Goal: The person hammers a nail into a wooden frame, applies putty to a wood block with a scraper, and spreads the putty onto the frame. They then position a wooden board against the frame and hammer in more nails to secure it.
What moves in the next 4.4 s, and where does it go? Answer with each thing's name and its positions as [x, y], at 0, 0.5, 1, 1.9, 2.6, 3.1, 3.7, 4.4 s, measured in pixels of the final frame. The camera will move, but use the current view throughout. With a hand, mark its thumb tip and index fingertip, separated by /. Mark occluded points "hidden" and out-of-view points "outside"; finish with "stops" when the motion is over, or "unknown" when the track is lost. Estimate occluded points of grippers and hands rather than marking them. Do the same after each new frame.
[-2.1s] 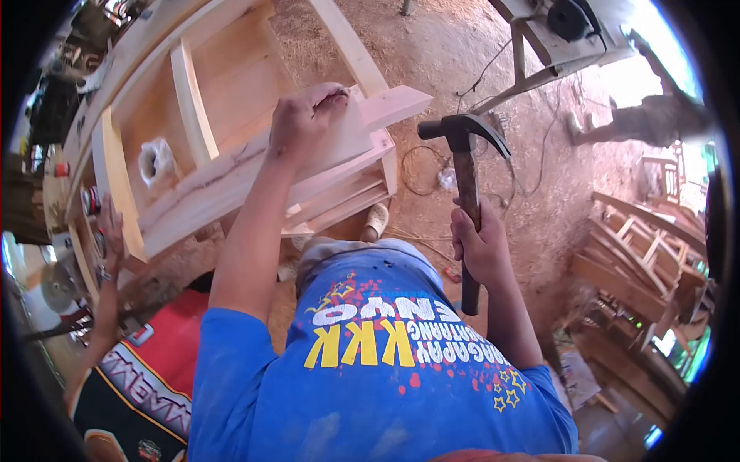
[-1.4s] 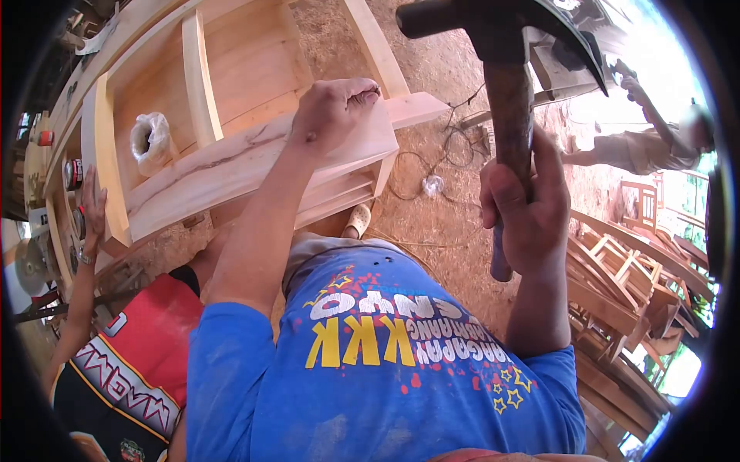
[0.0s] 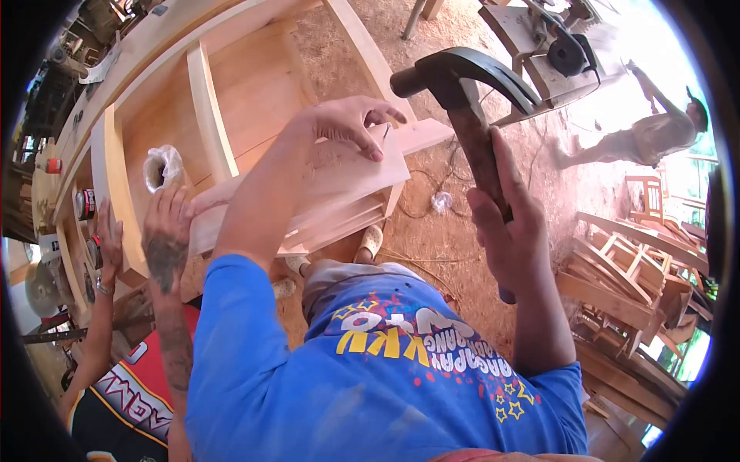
claw hammer: [476, 144] [640, 151] [568, 146] [464, 144] [432, 155] [439, 148] [340, 151] [289, 156]
left hand: [378, 161]/[397, 120] [376, 162]/[397, 129] [375, 160]/[392, 130] [376, 159]/[397, 127] [382, 163]/[404, 131] [375, 162]/[396, 127] [321, 130]/[311, 101] [122, 296]/[118, 295]
right hand: [473, 195]/[486, 137] [588, 165]/[626, 96] [491, 187]/[510, 127] [459, 192]/[474, 142] [445, 208]/[444, 156] [447, 203]/[451, 148] [327, 184]/[338, 162] [277, 168]/[283, 154]

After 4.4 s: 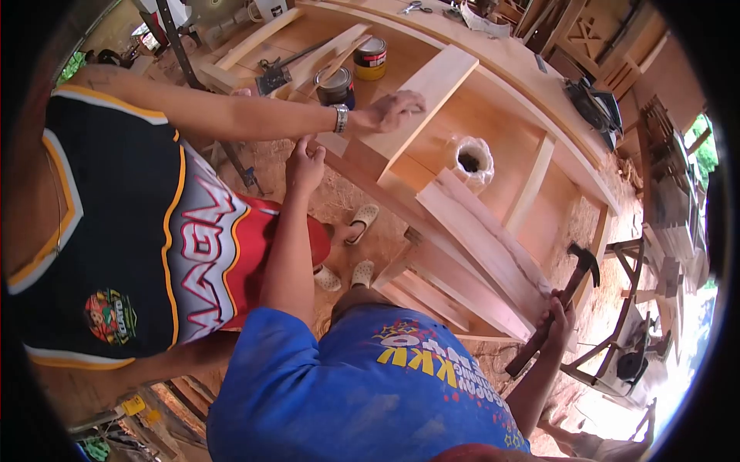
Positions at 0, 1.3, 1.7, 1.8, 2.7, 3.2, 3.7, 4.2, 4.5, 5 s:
claw hammer: [564, 300] [564, 306] [561, 304] [561, 306] [536, 287] [536, 281] [526, 250] [510, 224] [505, 220] [493, 204]
thick curved wooden board: [486, 248] [486, 248] [488, 248] [490, 249] [500, 266] [492, 255] [487, 241] stops
steel nail: hidden hidden [401, 178] [420, 173] [434, 174] [440, 175] [439, 171] [436, 166] [437, 172] [443, 180]
left hand: [322, 145]/[312, 135] [522, 274]/[530, 271] [392, 186]/[398, 180] [413, 180]/[418, 170] [424, 168]/[421, 159] [442, 182]/[445, 178] [440, 178]/[442, 174] [437, 170]/[439, 168] [438, 173]/[439, 171] [443, 180]/[444, 176]
right hand: [556, 297]/[558, 292] [557, 303]/[558, 297] [555, 300]/[557, 294] [555, 300]/[557, 295] [526, 283]/[527, 278] [523, 282]/[524, 277] [506, 267]/[511, 258] [492, 250]/[498, 242] [490, 248]/[501, 228] [488, 223]/[503, 191]

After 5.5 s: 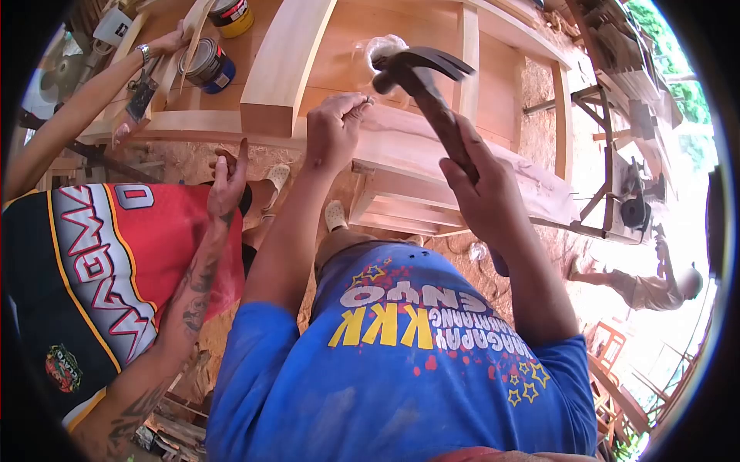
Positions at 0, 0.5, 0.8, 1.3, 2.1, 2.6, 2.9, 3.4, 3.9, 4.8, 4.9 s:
claw hammer: [449, 133] [468, 186] [471, 183] [439, 136] [470, 115] [460, 120] [448, 133] [426, 140] [482, 167] [467, 170] [470, 163]
steel nail: [369, 100] [366, 118] [367, 112] [368, 112] [371, 123] stops
left hand: [370, 109]/[364, 96] [388, 147]/[349, 109] [364, 117]/[366, 112] [368, 119]/[368, 119] [388, 140]/[347, 119] [388, 137]/[349, 123] [385, 139]/[353, 125] [389, 144]/[352, 127] [419, 162]/[379, 142] [414, 157]/[380, 139] [410, 156]/[379, 139]
right hand: [448, 163]/[457, 115] [471, 215]/[480, 177] [471, 212]/[476, 173] [448, 171]/[445, 114] [471, 167]/[482, 100] [461, 172]/[472, 101] [452, 181]/[458, 115] [445, 182]/[442, 121] [492, 215]/[496, 157] [480, 209]/[477, 157] [484, 207]/[486, 151]

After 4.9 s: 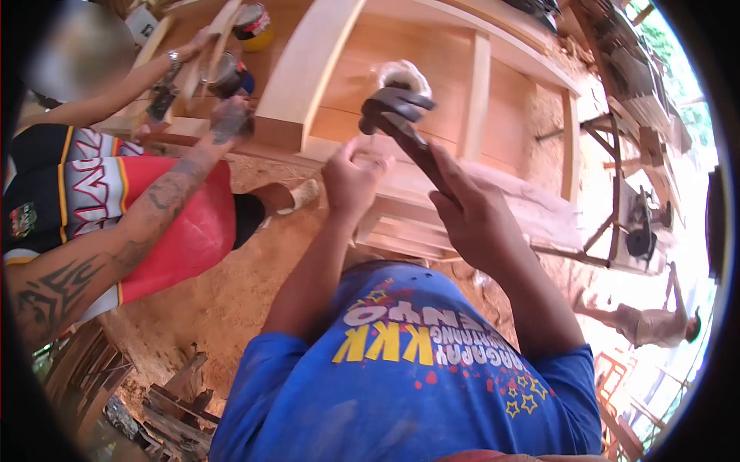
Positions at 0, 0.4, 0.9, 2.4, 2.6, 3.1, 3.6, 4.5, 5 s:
claw hammer: [423, 156] [409, 129] [460, 106] [468, 106] stops
thick curved wooden board: [468, 187] [468, 187] [442, 183] [425, 159] [419, 169] [415, 175] [417, 167] [425, 182] [426, 173]
left hand: [386, 161]/[361, 146] [372, 146]/[337, 130] [368, 144]/[352, 133] [320, 157]/[300, 137] [294, 182]/[297, 169] [309, 213]/[302, 199] [315, 224]/[305, 213] [274, 234]/[275, 227] [246, 276]/[246, 277]
right hand: [438, 198]/[435, 142] [415, 174]/[408, 111] [477, 124]/[482, 117] [495, 175]/[513, 157] [474, 174]/[486, 158] [454, 196]/[475, 177] [460, 203]/[480, 178] [414, 226]/[420, 191] [532, 212]/[552, 218]

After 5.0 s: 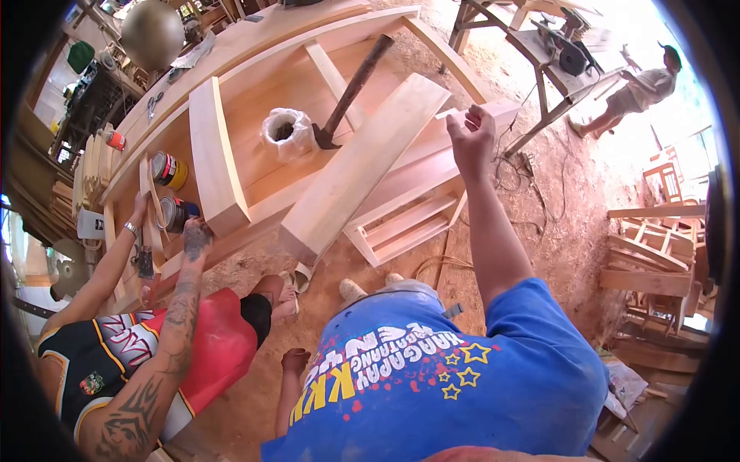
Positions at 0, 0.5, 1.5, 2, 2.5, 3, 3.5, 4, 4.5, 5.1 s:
left hand: [307, 350]/[307, 352] [342, 344]/[335, 339] [333, 345]/[325, 341] [334, 345]/[326, 341] [335, 347]/[329, 346] [315, 338]/[313, 333] [290, 331]/[288, 324] [289, 326]/[286, 321] [243, 321]/[248, 320] [130, 307]/[139, 302]
right hand: [451, 118]/[471, 107] [426, 166]/[445, 156] [426, 91]/[444, 81] [434, 157]/[452, 151] [433, 187]/[440, 180] [396, 291]/[404, 287] [299, 319]/[301, 310] [225, 305]/[224, 298] [180, 287]/[177, 283] [140, 258]/[134, 245]

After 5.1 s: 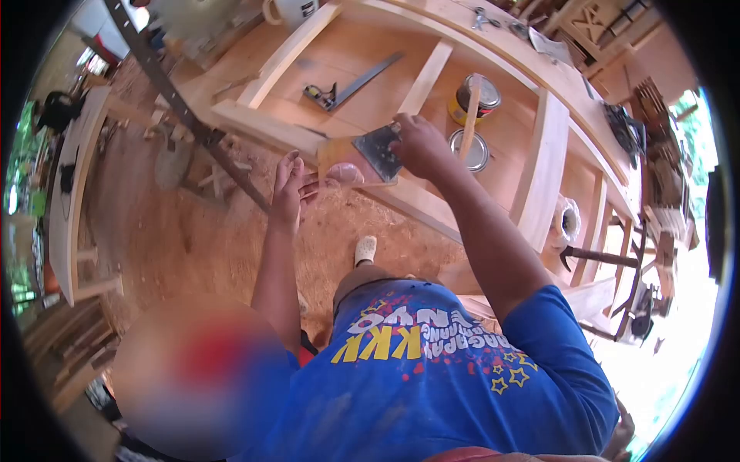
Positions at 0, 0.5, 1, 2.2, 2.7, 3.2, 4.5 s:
dark flat putty scraper: [380, 151] [436, 126] [540, 311] [540, 352] hidden hidden hidden
small wood block with pink putty: [350, 163] [357, 168] [378, 127] [528, 317] [528, 303] [562, 299] [573, 317]
left hand: [296, 160]/[296, 156] [325, 150]/[328, 142] [332, 116]/[354, 107] [548, 296]/[540, 312] [555, 282]/[540, 290] [581, 278]/[572, 292] [586, 299]/[579, 305]
right hand: [398, 144]/[401, 121] [437, 137]/[447, 123] [542, 320]/[556, 299] [552, 364]/[556, 346] [548, 327]/[543, 305] [514, 351]/[526, 357] [506, 311]/[523, 314]

